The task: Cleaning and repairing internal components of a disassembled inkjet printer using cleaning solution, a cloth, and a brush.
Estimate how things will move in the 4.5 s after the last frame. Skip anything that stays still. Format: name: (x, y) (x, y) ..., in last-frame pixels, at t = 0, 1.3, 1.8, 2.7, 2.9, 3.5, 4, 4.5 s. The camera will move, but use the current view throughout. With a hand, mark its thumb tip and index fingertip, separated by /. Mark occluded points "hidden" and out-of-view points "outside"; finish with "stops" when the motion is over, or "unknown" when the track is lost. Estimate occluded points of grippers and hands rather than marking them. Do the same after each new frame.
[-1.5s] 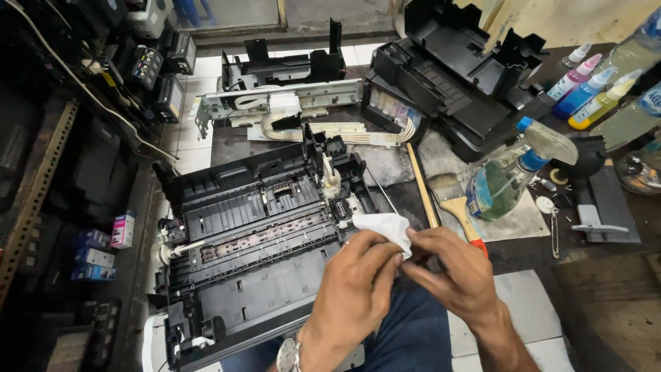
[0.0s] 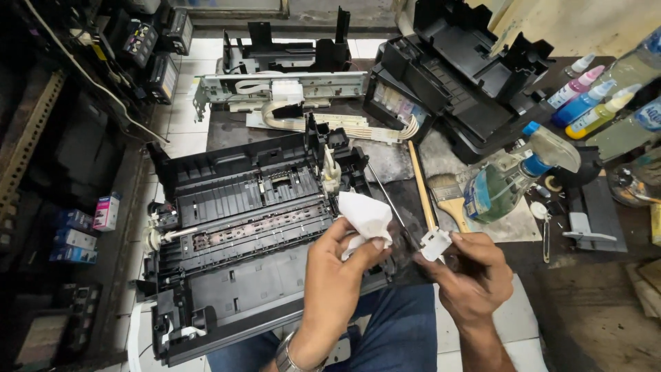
white tissue: (365, 217) (389, 216) (372, 217) (384, 219) (383, 223) (372, 214) (318, 244) (308, 267)
small white plastic bracket: (435, 244) (419, 237) (405, 244) (416, 248) (418, 250) (401, 259) (438, 251) (447, 242)
left hand: (384, 242)/(382, 217) (405, 236)/(404, 224) (380, 239)/(384, 242) (401, 240)/(401, 235) (406, 248)/(408, 236) (387, 229)/(389, 239) (343, 258)/(335, 249) (331, 275)/(333, 267)
right hand: (418, 260)/(455, 241) (406, 253)/(425, 226) (396, 263)/(407, 228) (403, 260)/(411, 226) (405, 263)/(412, 230) (390, 278)/(402, 235) (424, 260)/(443, 233) (450, 256)/(439, 226)

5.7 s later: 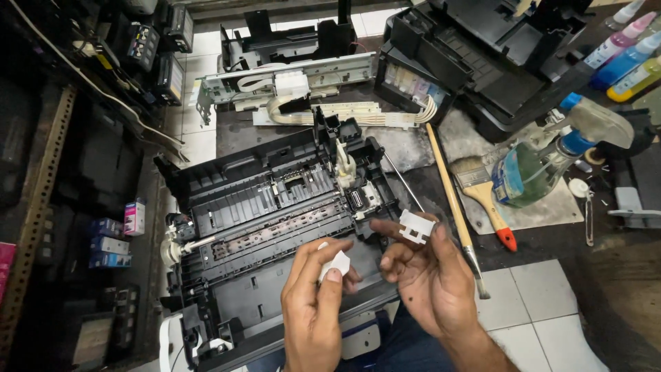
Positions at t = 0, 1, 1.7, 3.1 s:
white tissue: (335, 265) (355, 266) (385, 267) (354, 281)
small white plastic bracket: (416, 226) (395, 234) hidden (393, 243)
left hand: (332, 267)/(354, 248) (345, 265)/(333, 238) (375, 255)/(373, 226) (346, 267)/(355, 249)
right hand: (438, 228)/(410, 221) (414, 245)/(399, 229) (399, 267)/(393, 239) (400, 265)/(400, 236)

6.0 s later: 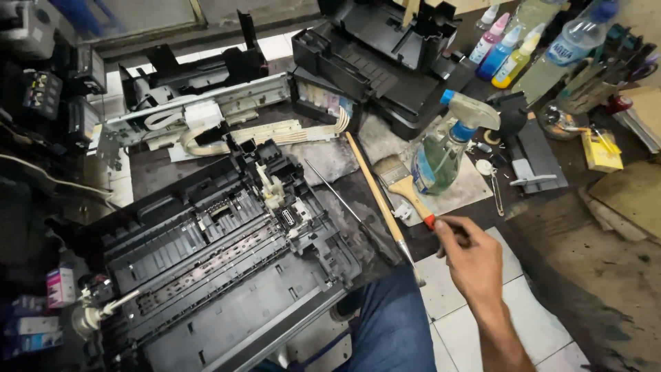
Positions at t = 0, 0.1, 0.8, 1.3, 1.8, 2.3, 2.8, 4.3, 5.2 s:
white tissue: hidden hidden (353, 235) (365, 219) (434, 218) stops
clear spray bottle with blue nozzle: (444, 151) (444, 151) (444, 151) (444, 151) (444, 151) (444, 151) (444, 151) (485, 235) (495, 239)
right hand: (440, 224)/(436, 221) (424, 253)/(419, 239) (394, 195)/(392, 186) (388, 204)/(390, 171) (489, 173)/(495, 174) (485, 153)/(488, 145) (494, 184)/(505, 175) (429, 223)/(464, 224) (455, 207)/(486, 194)

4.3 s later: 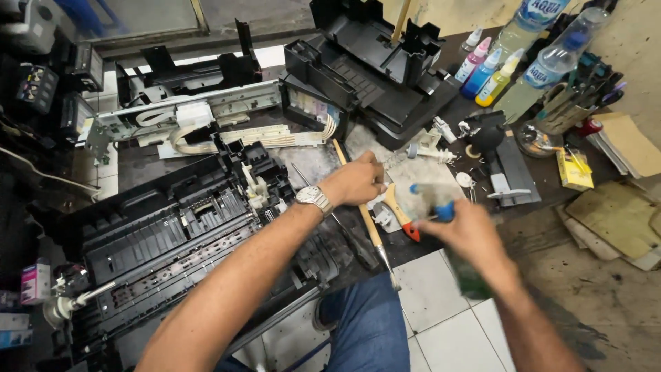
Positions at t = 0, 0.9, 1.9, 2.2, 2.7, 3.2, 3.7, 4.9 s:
clear spray bottle with blue nozzle: (458, 243) (468, 248) (431, 253) stops
left hand: (388, 190)/(380, 187) (388, 194)/(384, 188) (381, 201)/(382, 186) (383, 203)/(384, 189) (382, 198)/(384, 193) (377, 193)/(388, 182) (380, 197)/(388, 185) (379, 199)/(388, 187)
right hand: (404, 229)/(438, 231) (430, 215)/(460, 204) (401, 222)/(413, 224) stops

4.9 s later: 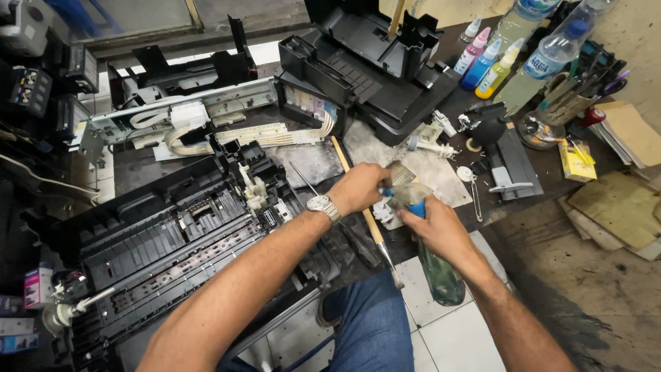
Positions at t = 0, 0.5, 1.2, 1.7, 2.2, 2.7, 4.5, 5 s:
small grey rubber roller: hidden hidden hidden (393, 171) (390, 174) (387, 170) (378, 168) (389, 162)
clear spray bottle with blue nozzle: (431, 246) (467, 217) (465, 162) stops
left hand: (380, 195)/(389, 183) (388, 184)/(387, 183) (393, 189)/(391, 184) (393, 183)/(397, 177) (385, 167)/(389, 166) (385, 174)/(391, 160) unknown
right hand: (397, 219)/(412, 222) (435, 181)/(454, 192) (464, 134)/(472, 125) (410, 193)/(430, 171) (395, 178)/(396, 169) (399, 162)/(390, 165) (388, 158)/(377, 158) (412, 148)/(388, 155)

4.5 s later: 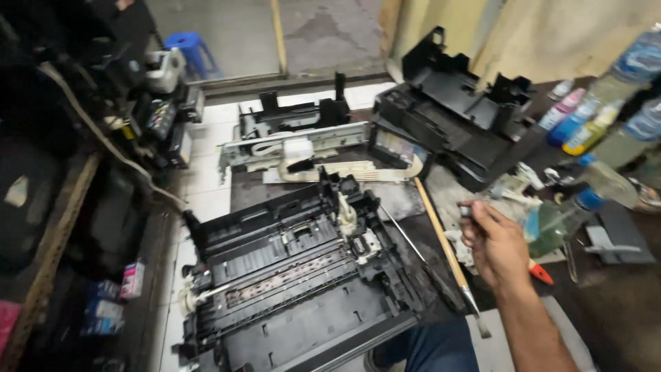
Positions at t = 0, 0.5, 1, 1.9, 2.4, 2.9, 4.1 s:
small grey rubber roller: (466, 211) (478, 207) (462, 196) hidden hidden hidden (392, 233)
white tissue: hidden hidden hidden (405, 232) (401, 261) (400, 249) (410, 240)
right hand: (478, 203)/(466, 201) (504, 196)/(478, 200) (471, 201)/(461, 194) (412, 234)/(395, 249) (387, 272)/(396, 230) (380, 247)/(396, 234) (405, 239)/(413, 222)

